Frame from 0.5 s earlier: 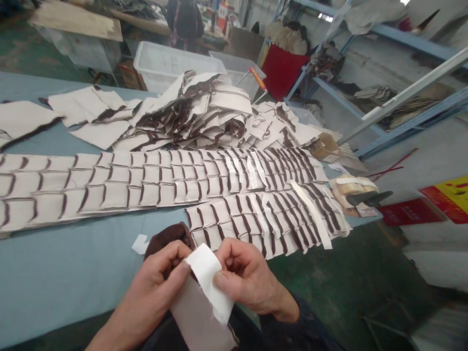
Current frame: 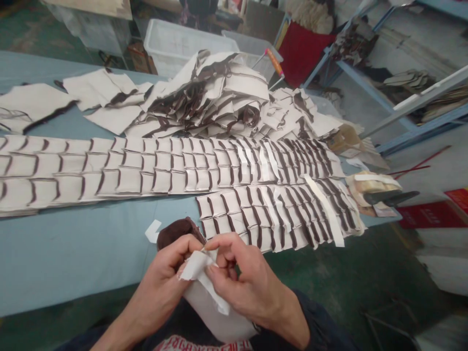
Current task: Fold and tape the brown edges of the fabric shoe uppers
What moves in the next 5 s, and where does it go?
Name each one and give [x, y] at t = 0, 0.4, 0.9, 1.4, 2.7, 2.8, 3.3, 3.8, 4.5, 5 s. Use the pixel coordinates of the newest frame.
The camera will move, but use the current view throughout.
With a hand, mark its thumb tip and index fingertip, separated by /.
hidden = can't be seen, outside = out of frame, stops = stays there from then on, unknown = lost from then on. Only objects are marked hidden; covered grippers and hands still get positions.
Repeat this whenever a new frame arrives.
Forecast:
beige shoe upper with brown lining: [205, 297] [210, 295] [215, 299] [190, 257] [211, 300] [211, 300] [208, 283] [209, 280] [208, 278] [208, 299]
white tape strip: [203, 276] [206, 274] [211, 285] [210, 295] [214, 278] [212, 277] [217, 274] [216, 269] [220, 259] [228, 304]
left hand: [211, 256]/[196, 273] [217, 256]/[200, 274] [223, 253]/[206, 275] [198, 246]/[196, 261] [214, 258]/[196, 285] [214, 257]/[193, 286] [215, 251]/[198, 278] [216, 246]/[201, 271] [204, 264]/[205, 269] [204, 272]/[197, 290]
right hand: [206, 272]/[197, 252] [201, 263]/[198, 253] [200, 270]/[196, 270] [215, 297]/[207, 303] [205, 260]/[204, 267] [204, 262]/[203, 267] [210, 256]/[208, 264] [209, 253]/[209, 260] [206, 253]/[209, 253] [192, 301]/[217, 268]

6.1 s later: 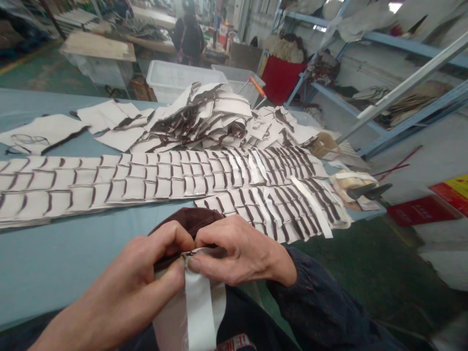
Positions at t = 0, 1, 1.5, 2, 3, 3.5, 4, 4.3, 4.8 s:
beige shoe upper with brown lining: [183, 283] [202, 282] [200, 276] [198, 278] [201, 282] [188, 281] [195, 279] [202, 275] [199, 262]
white tape strip: [199, 307] [209, 311] [206, 317] [196, 322] [191, 320] [182, 345] [168, 296] [179, 312] [184, 299]
left hand: [190, 255]/[185, 270] [193, 264]/[207, 262] [199, 265]/[185, 288] unknown
right hand: [186, 264]/[218, 259] [209, 272]/[217, 269] [215, 270]/[213, 278] [210, 269]/[203, 276] [206, 276]/[202, 284] [182, 324]/[201, 286] [197, 276]/[220, 263] [213, 223]/[227, 228] [202, 222]/[218, 225]

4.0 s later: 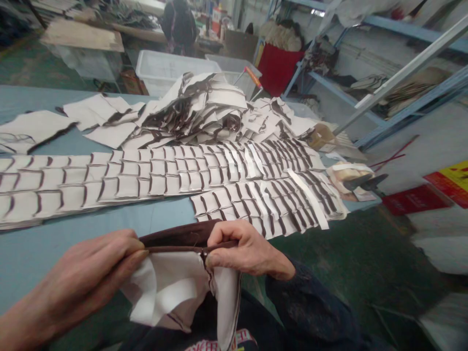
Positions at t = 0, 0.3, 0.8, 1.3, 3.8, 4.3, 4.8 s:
beige shoe upper with brown lining: [186, 278] [193, 274] [192, 260] [201, 271] [186, 250] [191, 261] [189, 264]
white tape strip: [157, 297] [169, 313] [176, 299] [175, 283] hidden hidden hidden
left hand: [135, 250]/[134, 269] [157, 242]/[123, 272] [151, 254]/[127, 281] [186, 245]/[187, 240] unknown
right hand: [186, 277]/[213, 260] [205, 220]/[220, 225] [194, 220]/[211, 222] [176, 244]/[199, 243] [192, 258]/[200, 253] [187, 275]/[203, 248] [197, 235]/[212, 245]

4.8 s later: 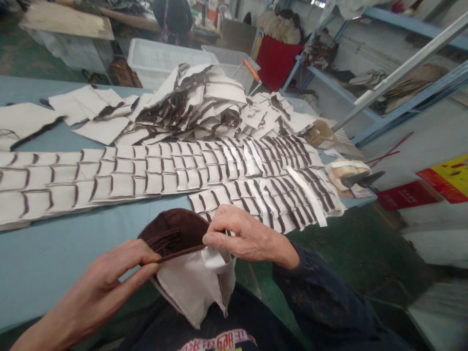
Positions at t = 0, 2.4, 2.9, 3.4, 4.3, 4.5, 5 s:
beige shoe upper with brown lining: [197, 204] [201, 227] [203, 224] [208, 219] [235, 204] [257, 200] [255, 201]
left hand: [155, 259]/[159, 269] [196, 221]/[195, 222] unknown
right hand: [197, 238]/[213, 247] [232, 250]/[229, 255] [223, 237]/[220, 234] [215, 211]/[213, 196] [238, 217]/[246, 214] [253, 206]/[258, 210] [256, 214]/[265, 216]

